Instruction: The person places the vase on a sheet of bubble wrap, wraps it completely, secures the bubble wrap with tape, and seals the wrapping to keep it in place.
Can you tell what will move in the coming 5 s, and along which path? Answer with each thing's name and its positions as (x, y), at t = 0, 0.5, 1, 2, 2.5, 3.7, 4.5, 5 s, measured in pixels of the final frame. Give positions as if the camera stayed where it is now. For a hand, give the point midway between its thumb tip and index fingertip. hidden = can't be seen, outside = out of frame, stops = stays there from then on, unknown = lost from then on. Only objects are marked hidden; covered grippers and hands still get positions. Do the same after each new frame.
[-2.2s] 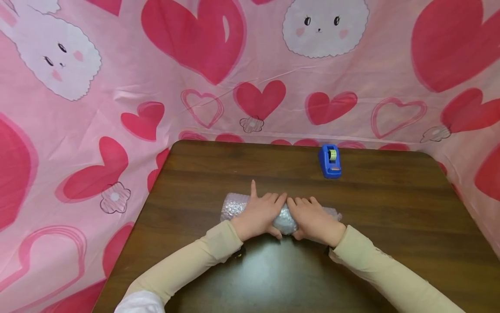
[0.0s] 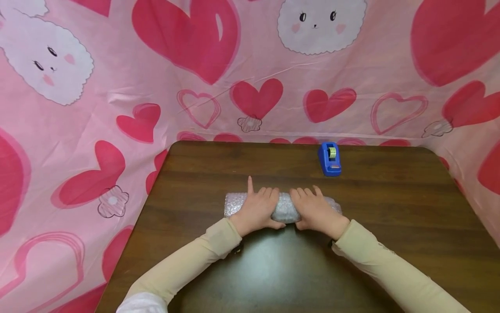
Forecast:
right hand: (294, 212) (295, 205) (296, 201) (339, 162) (337, 162) unknown

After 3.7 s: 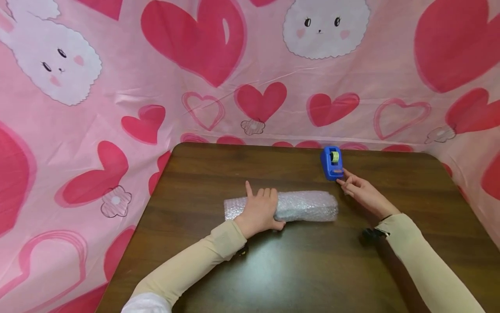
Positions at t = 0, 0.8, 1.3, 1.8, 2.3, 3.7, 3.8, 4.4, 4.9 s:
strip of clear tape: hidden hidden (339, 178) (339, 183) (338, 180) (317, 165) (310, 163) (281, 178) (285, 192)

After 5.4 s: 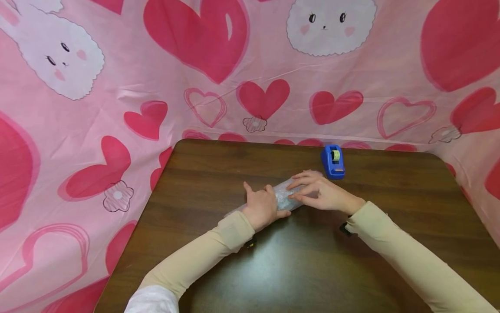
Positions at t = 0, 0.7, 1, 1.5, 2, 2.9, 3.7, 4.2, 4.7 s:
bubble-wrapped vase: (279, 198) (279, 197) (279, 197) (278, 197) (278, 198) (278, 200) (279, 205) (277, 207) (278, 211)
left hand: (278, 202) (278, 201) (279, 200) (278, 200) (278, 201) (278, 204) (268, 199) (262, 211) (268, 219)
right hand: (294, 201) (298, 207) (300, 209) (301, 209) (289, 197) (308, 191) (329, 203) (326, 210) (324, 215)

